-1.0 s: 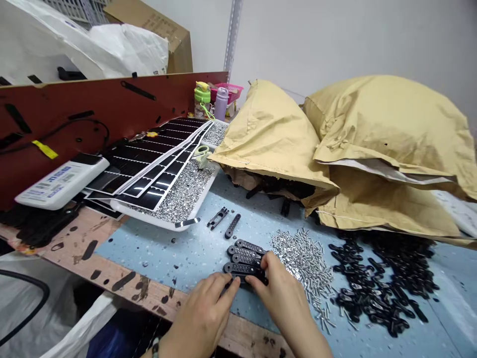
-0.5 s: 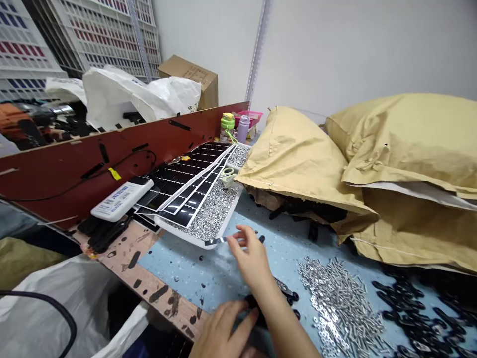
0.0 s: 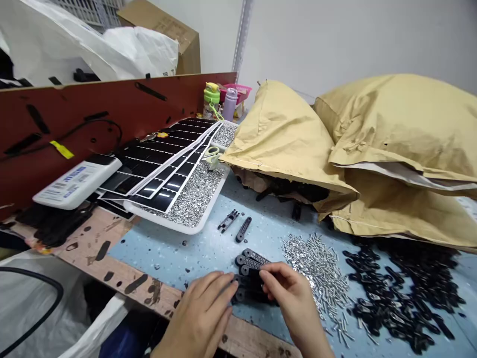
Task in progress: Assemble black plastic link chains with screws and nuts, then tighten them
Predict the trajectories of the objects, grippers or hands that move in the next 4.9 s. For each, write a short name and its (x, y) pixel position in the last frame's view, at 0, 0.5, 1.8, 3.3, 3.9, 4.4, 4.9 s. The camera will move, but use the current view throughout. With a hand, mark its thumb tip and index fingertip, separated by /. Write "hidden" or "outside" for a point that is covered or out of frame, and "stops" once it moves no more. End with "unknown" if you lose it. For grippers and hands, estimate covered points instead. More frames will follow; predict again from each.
black scalloped adhesive strip: hidden hidden outside hidden outside (264, 352) (265, 286)
bunch of black plastic links: (251, 277) (251, 275) (263, 278) stops
left hand: (223, 305)/(237, 284) (222, 304)/(241, 285) outside outside outside (277, 357)/(285, 344) (232, 290)/(261, 276)
right hand: (260, 268)/(259, 269) (253, 274)/(251, 283) outside outside outside outside/(303, 352) (283, 276)/(285, 291)

